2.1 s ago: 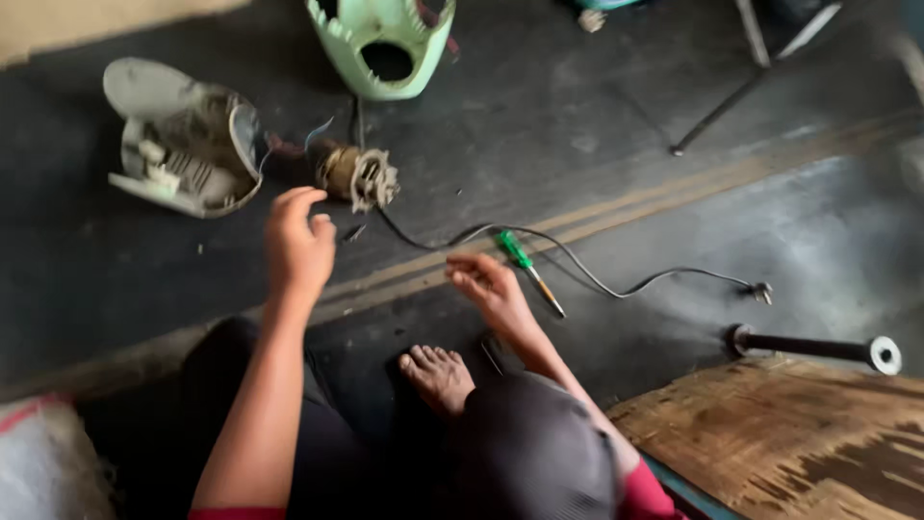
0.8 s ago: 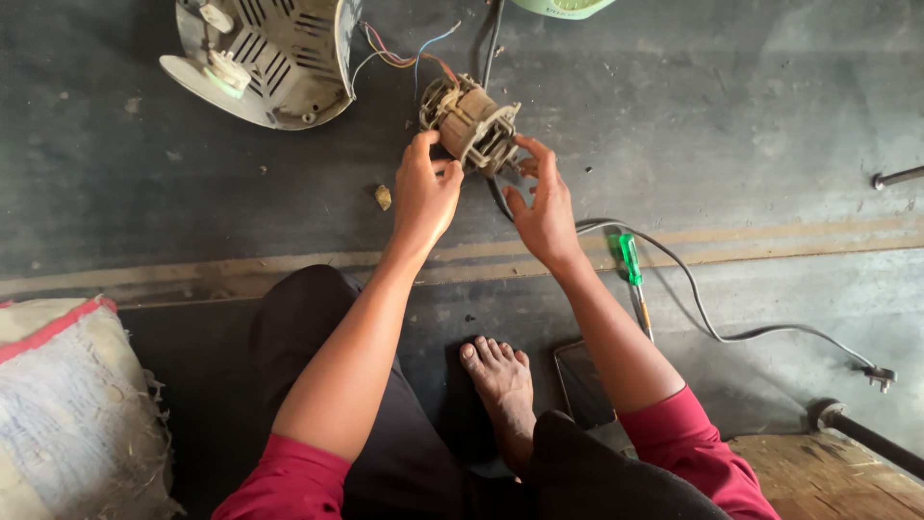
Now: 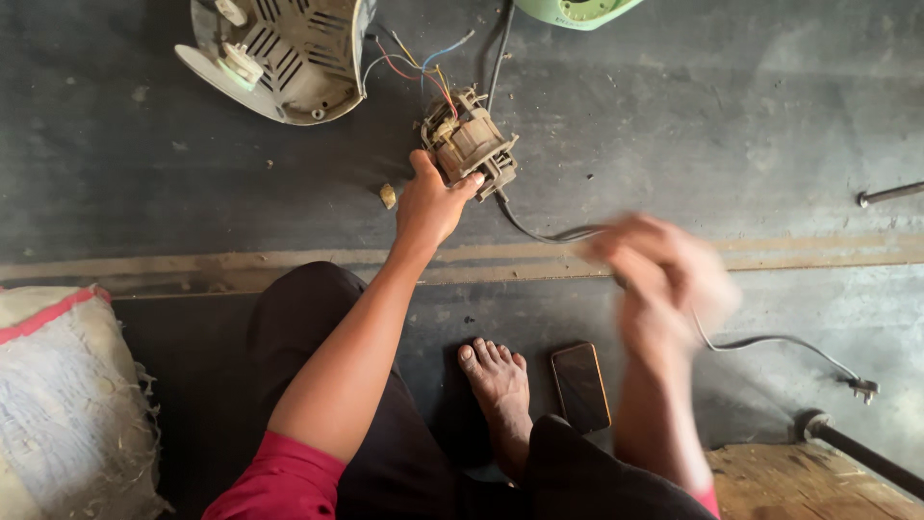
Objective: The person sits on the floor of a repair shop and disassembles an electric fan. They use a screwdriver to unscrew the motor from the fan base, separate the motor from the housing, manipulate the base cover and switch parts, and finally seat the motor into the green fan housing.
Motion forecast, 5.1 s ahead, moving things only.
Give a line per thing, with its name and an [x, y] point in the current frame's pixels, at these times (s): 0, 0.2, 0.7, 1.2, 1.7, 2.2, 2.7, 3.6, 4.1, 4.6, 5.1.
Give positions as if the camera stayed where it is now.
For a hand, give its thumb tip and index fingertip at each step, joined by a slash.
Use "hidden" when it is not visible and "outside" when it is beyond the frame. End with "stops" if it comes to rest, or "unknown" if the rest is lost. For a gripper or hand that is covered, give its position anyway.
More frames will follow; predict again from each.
green-handled screwdriver: [633, 294] [633, 294] [633, 294] [633, 294] [633, 294] [618, 265] [619, 275] [519, 242] [522, 222] [513, 240] [524, 234]
left hand: [480, 175]/[437, 164] [478, 177]/[437, 167] [466, 183]/[433, 167] [463, 184]/[433, 167] [462, 182]/[441, 174] [472, 166]/[453, 178] [448, 186]/[434, 189] [418, 172]/[438, 157] [453, 175]/[459, 151] [455, 187]/[454, 171] [453, 196]/[465, 175]
right hand: [599, 249]/[602, 243] [799, 431]/[811, 414] unknown

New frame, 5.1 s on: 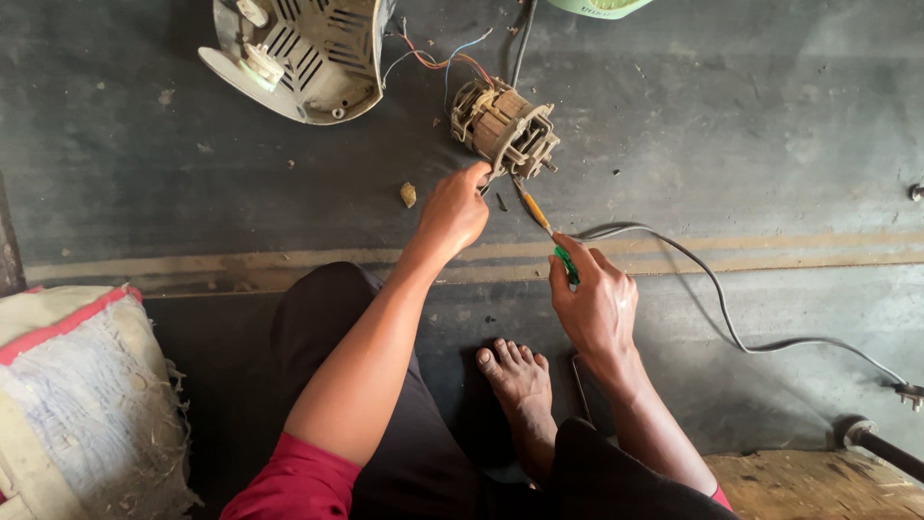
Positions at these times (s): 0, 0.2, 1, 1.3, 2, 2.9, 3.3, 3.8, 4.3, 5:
green-handled screwdriver: [549, 231] [548, 232] [540, 236] [546, 239] [535, 230] [530, 240] [528, 241] [570, 226] [565, 238] [580, 226]
right hand: [552, 258]/[557, 232] [551, 261]/[556, 235] [544, 262]/[550, 238] [552, 266]/[559, 242] [539, 264]/[539, 234] [538, 271]/[540, 242] [536, 269]/[539, 239] [571, 257]/[583, 229] [568, 265]/[575, 236] [583, 252]/[589, 223]

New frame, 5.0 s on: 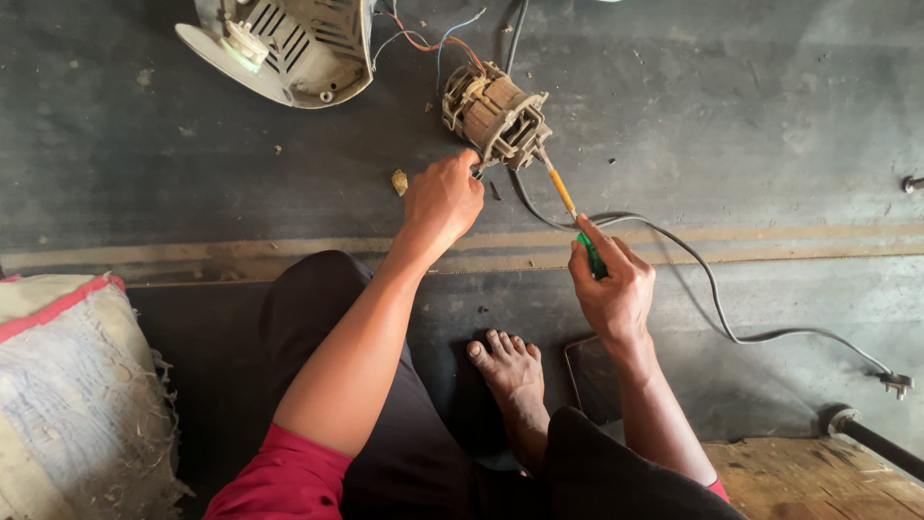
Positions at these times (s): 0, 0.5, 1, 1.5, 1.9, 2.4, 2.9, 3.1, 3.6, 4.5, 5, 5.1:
dusty electric motor with wires: [495, 114] [494, 115] [494, 114] [494, 114] [494, 115] [495, 115] [494, 115] [494, 115] [490, 116] [476, 118] stops
green-handled screwdriver: [575, 217] [573, 218] [591, 204] [592, 208] [592, 210] [588, 209] [594, 207] [587, 210] [585, 211] [592, 198] [592, 220] [586, 222]
left hand: [469, 178]/[472, 164] [472, 180]/[470, 165] [472, 182]/[470, 167] [470, 182]/[468, 168] [471, 181]/[470, 166] [468, 181]/[469, 167] [485, 174]/[471, 165] [487, 165]/[469, 167] [475, 163]/[468, 160] [463, 169]/[457, 156] stops
right hand: [577, 243]/[584, 213] [583, 250]/[578, 228] [600, 225]/[618, 218] [601, 228]/[618, 221] [595, 230]/[618, 224] [595, 230]/[621, 225] [593, 229]/[621, 217] [607, 218]/[617, 217] [600, 223]/[613, 221] [604, 206]/[618, 209] [600, 235]/[619, 227] [592, 237]/[612, 229]

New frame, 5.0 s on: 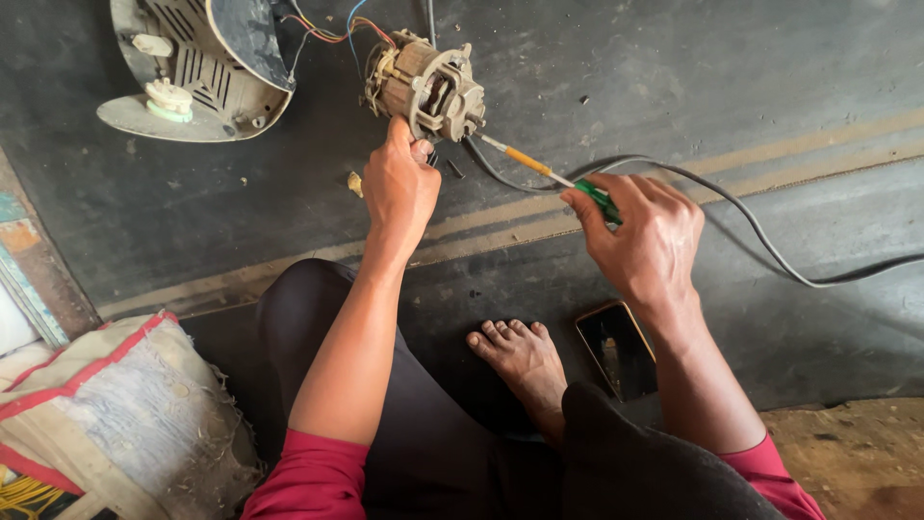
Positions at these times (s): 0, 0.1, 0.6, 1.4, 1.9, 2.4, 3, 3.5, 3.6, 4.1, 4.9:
green-handled screwdriver: [554, 176] [549, 181] [538, 176] [537, 184] [560, 166] [559, 151] [564, 133] [576, 122] [571, 142] [592, 196] [520, 174]
small black motor part: [432, 159] [432, 158] [433, 159] [432, 159] [432, 159] [433, 159] [433, 161] [432, 159] [430, 159] [431, 160] [466, 183]
left hand: [424, 145]/[415, 133] [424, 144]/[416, 134] [424, 145]/[415, 132] [423, 147]/[416, 136] [423, 145]/[415, 138] [422, 146]/[415, 138] [422, 147]/[416, 135] [420, 148]/[414, 138] [423, 140]/[418, 130] [447, 161]/[427, 158] [473, 181]/[475, 191]
right hand: [566, 193]/[591, 178] [560, 196]/[584, 181] [551, 201]/[566, 182] [545, 202]/[562, 199] [571, 197]/[592, 174] [573, 174]/[591, 153] [580, 144]/[603, 129] [585, 151]/[603, 144] [576, 151]/[596, 155] [589, 213]/[606, 182] [464, 194]/[469, 164]

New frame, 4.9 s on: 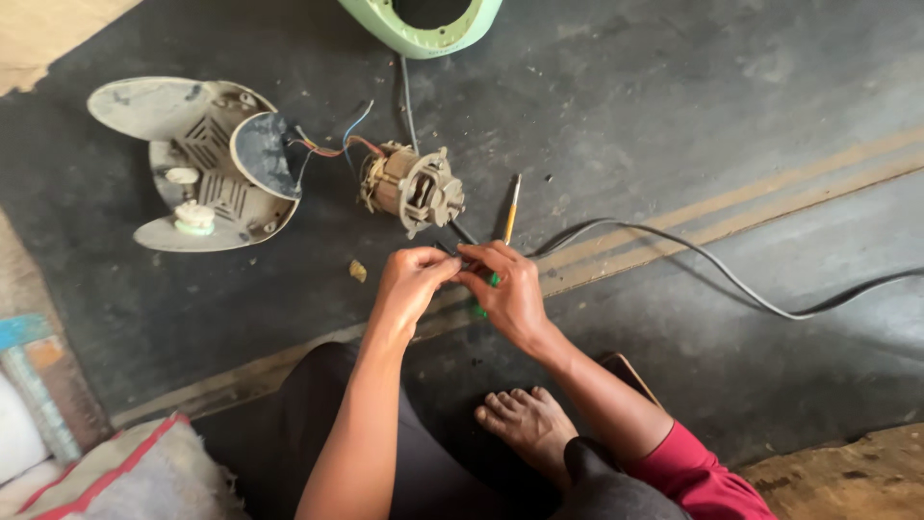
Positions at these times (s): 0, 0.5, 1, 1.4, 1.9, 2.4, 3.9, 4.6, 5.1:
small black motor part: [455, 259] [455, 221] [448, 214] [447, 219] [450, 219] [455, 223] [454, 221] hidden hidden
left hand: [461, 256]/[465, 265] [398, 218]/[391, 211] [410, 211]/[394, 195] stops
right hand: [454, 268]/[455, 242] [465, 224]/[466, 204] [452, 207]/[453, 195] [448, 213]/[452, 200] [453, 210]/[456, 199] [455, 227]/[460, 218] [451, 218]/[457, 213] [478, 201]/[481, 200] [461, 189]/[467, 184]

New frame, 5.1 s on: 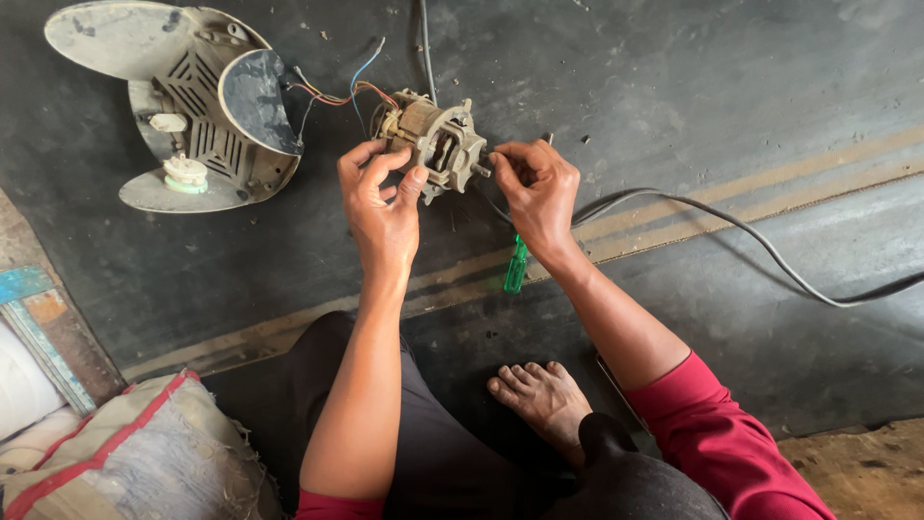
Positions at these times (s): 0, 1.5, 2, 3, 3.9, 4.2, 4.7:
right hand: [488, 145]/[495, 139] [489, 141]/[494, 134] [487, 142]/[492, 136] [491, 141]/[497, 132] [488, 136]/[495, 130] [484, 131]/[489, 126] [499, 163]/[506, 157]

